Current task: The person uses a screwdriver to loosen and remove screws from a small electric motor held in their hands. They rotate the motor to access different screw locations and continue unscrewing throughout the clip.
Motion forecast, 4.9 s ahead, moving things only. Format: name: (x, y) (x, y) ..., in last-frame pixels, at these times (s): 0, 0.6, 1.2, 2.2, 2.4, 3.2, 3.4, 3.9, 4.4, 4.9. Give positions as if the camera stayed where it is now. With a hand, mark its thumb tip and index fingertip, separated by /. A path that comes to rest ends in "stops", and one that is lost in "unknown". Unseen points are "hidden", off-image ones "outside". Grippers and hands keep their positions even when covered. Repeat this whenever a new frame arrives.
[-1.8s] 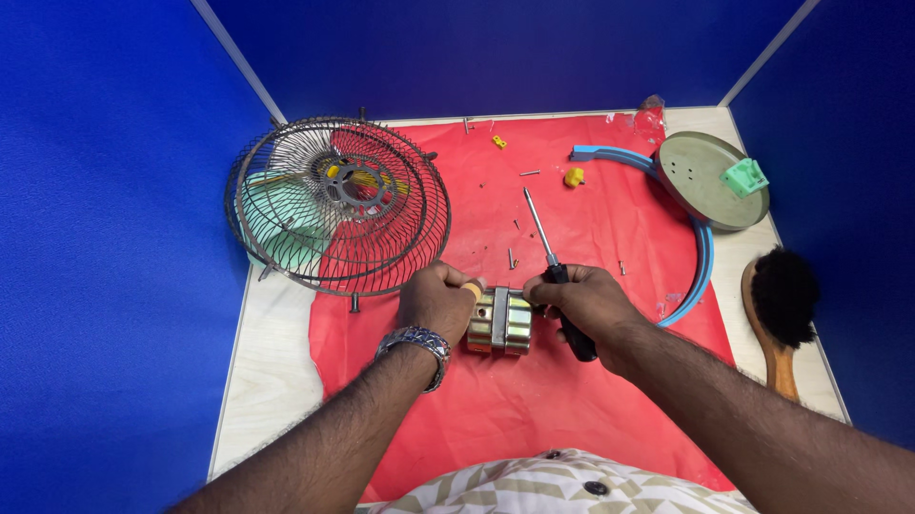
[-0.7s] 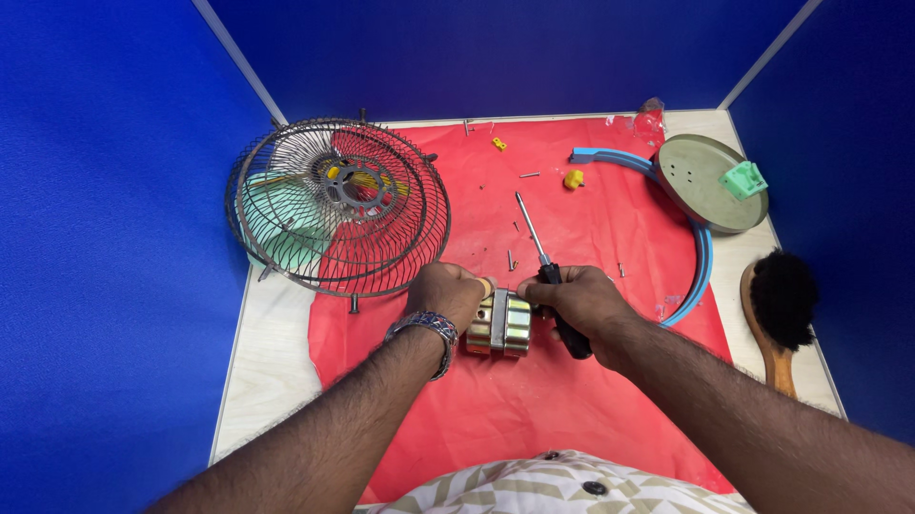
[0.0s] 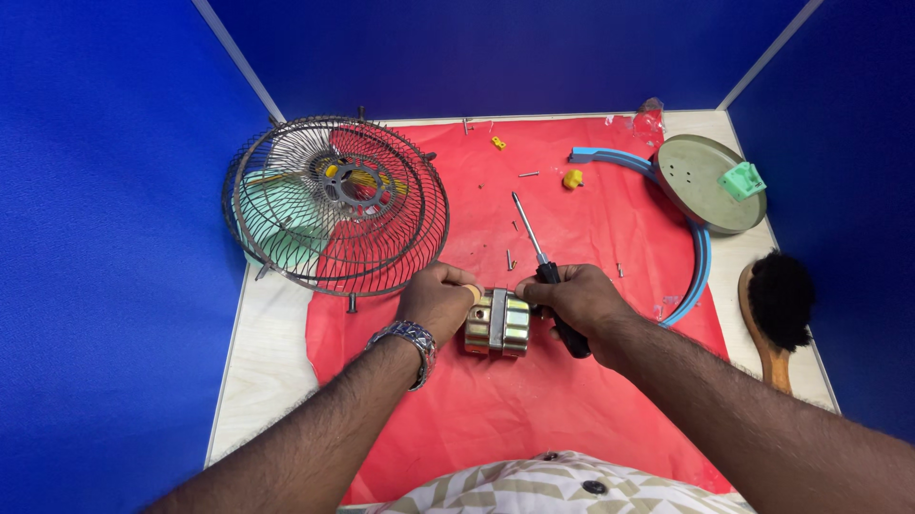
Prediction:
small metal electric motor: (497, 323) (508, 349) (497, 345) (497, 347) (497, 348) (510, 352) (512, 346) (518, 347) (502, 298) (475, 312)
black-handled screwdriver: (549, 276) (569, 310) (565, 314) (558, 306) (558, 306) (559, 308) (558, 309) (560, 311) (594, 264) (641, 302)
left hand: (476, 292)/(473, 285) (493, 326)/(487, 305) (476, 289)/(481, 284) (486, 312)/(486, 310) (487, 314)/(485, 311) (494, 337)/(494, 320) (533, 378)/(493, 315) (532, 382)/(493, 319) (525, 339)/(474, 271) (504, 354)/(438, 266)
right hand: (523, 289)/(529, 301) (537, 323)/(546, 328) (538, 322)/(540, 335) (529, 319)/(539, 331) (531, 322)/(541, 333) (533, 322)/(539, 333) (533, 320)/(537, 333) (532, 324)/(538, 336) (560, 276)/(550, 290) (659, 361)/(646, 298)

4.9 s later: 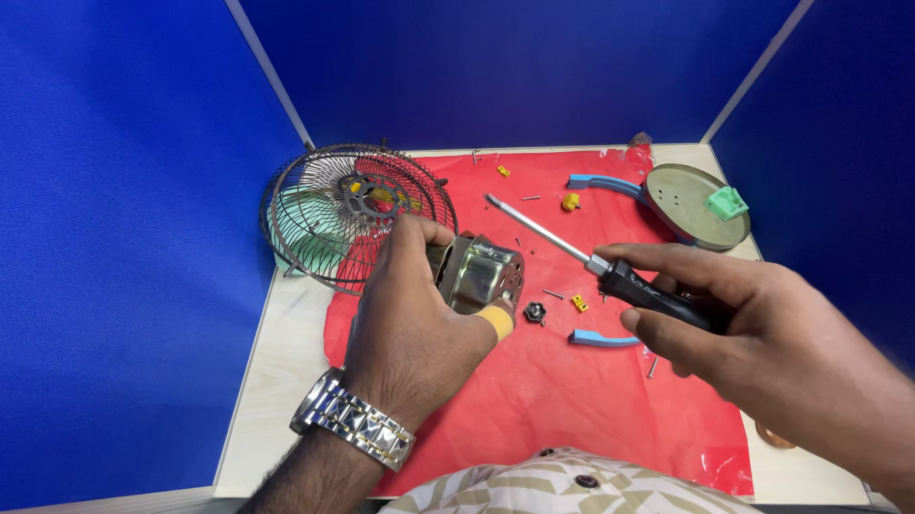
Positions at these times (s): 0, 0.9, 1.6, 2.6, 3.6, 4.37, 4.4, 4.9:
small metal electric motor: (478, 276) (467, 285) (460, 282) (450, 284) (448, 285) (440, 283) (439, 281) (430, 281)
black-handled screwdriver: (615, 276) (622, 305) (613, 305) (607, 303) (606, 298) (597, 294) (593, 292) (579, 297)
left hand: (501, 311)/(448, 238) (501, 308)/(443, 250) (489, 311)/(433, 247) (484, 308)/(422, 240) (481, 309)/(419, 243) (470, 306)/(415, 241) (469, 304)/(414, 240) (467, 297)/(406, 234)
right hand: (630, 321)/(621, 275) (640, 341)/(645, 305) (645, 358)/(668, 326) (644, 353)/(665, 318) (648, 350)/(667, 307) (640, 318)/(654, 319) (638, 318)/(652, 320) (625, 317)/(628, 333)

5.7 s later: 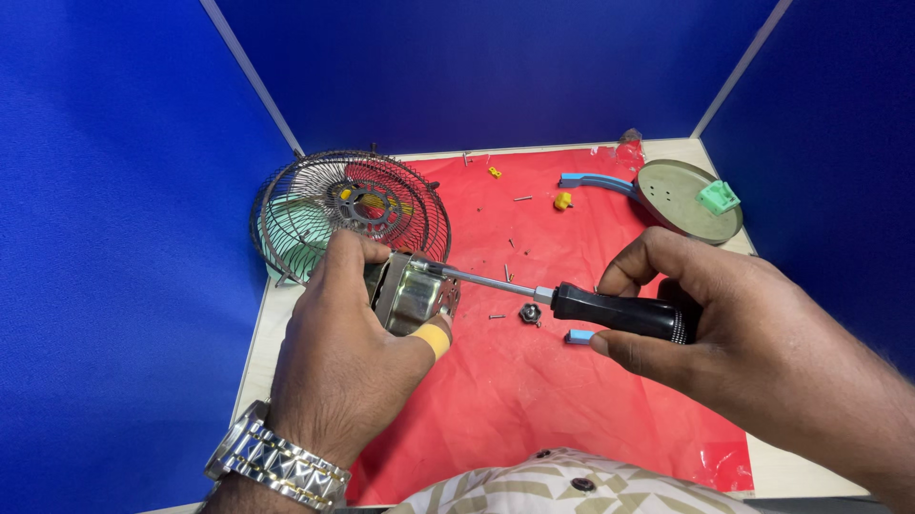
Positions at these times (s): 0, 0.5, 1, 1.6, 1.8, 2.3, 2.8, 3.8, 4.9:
left hand: (442, 313)/(388, 255) (439, 318)/(390, 256) (442, 317)/(394, 258) (447, 314)/(399, 253) (444, 317)/(396, 263) (445, 315)/(397, 256) (445, 318)/(398, 265) stops
right hand: (599, 341)/(618, 305) (610, 353)/(624, 322) (601, 357)/(617, 316) (613, 350)/(630, 317) (619, 329)/(631, 326) (610, 324)/(622, 330) (614, 329)/(627, 322) (606, 346)/(625, 328) (607, 322)/(616, 320)

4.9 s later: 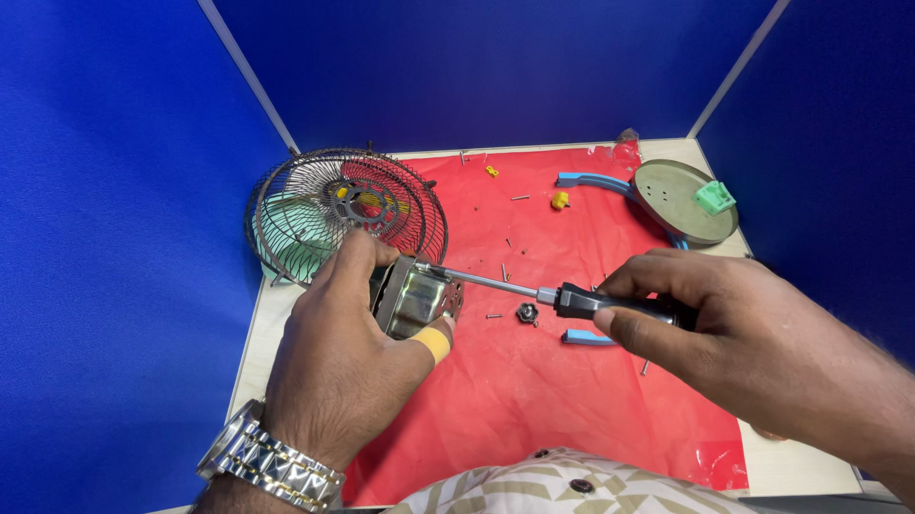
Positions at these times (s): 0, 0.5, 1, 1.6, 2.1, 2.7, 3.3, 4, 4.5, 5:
right hand: (606, 322)/(615, 319) (624, 331)/(631, 319) (626, 319)/(634, 323) (624, 314)/(633, 317) (621, 324)/(620, 320) (596, 339)/(602, 318) (584, 360)/(606, 318) (617, 330)/(629, 341) (623, 322)/(629, 322) (620, 321)/(622, 329)

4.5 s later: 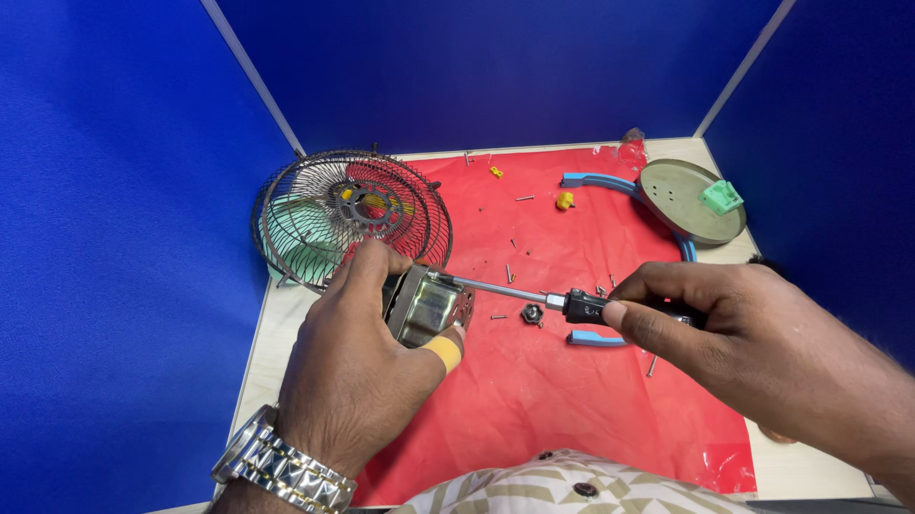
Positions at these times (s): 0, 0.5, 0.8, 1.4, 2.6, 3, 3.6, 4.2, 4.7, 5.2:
right hand: (626, 325)/(632, 325) (623, 324)/(625, 332) (608, 355)/(625, 322) (619, 344)/(633, 337) (610, 339)/(622, 341) (616, 329)/(625, 343) (614, 314)/(610, 336) (619, 337)/(624, 334) (617, 330)/(618, 335) (617, 324)/(619, 335)

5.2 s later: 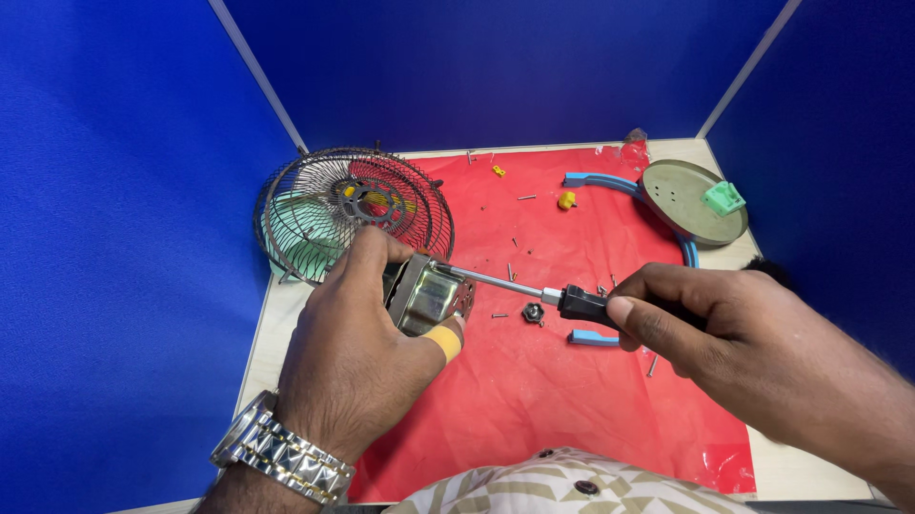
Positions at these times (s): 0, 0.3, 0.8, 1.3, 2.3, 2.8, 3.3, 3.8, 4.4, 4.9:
small metal electric motor: (429, 297) (428, 298) (429, 299) (429, 300) (431, 296) (468, 318) (485, 355) (483, 346) (455, 330) (442, 333)
black-handled screwdriver: (570, 301) (571, 302) (571, 307) (569, 307) (568, 310) (606, 280) (560, 274) (540, 273) (528, 272) (525, 287)
left hand: (459, 318)/(412, 265) (458, 320)/(413, 264) (458, 320)/(412, 265) (458, 322)/(410, 265) (466, 315)/(416, 262) (484, 327)/(443, 277) (487, 341)/(458, 315) (480, 326)/(452, 310) (457, 315)/(423, 292) (451, 329)/(414, 295)
right hand: (619, 320)/(621, 331) (606, 343)/(629, 317) (599, 352)/(622, 313) (605, 352)/(627, 315) (592, 367)/(604, 312) (662, 320)/(672, 244) (643, 303)/(618, 210) (607, 311)/(597, 227) (602, 290)/(599, 242) (594, 308)/(601, 266)

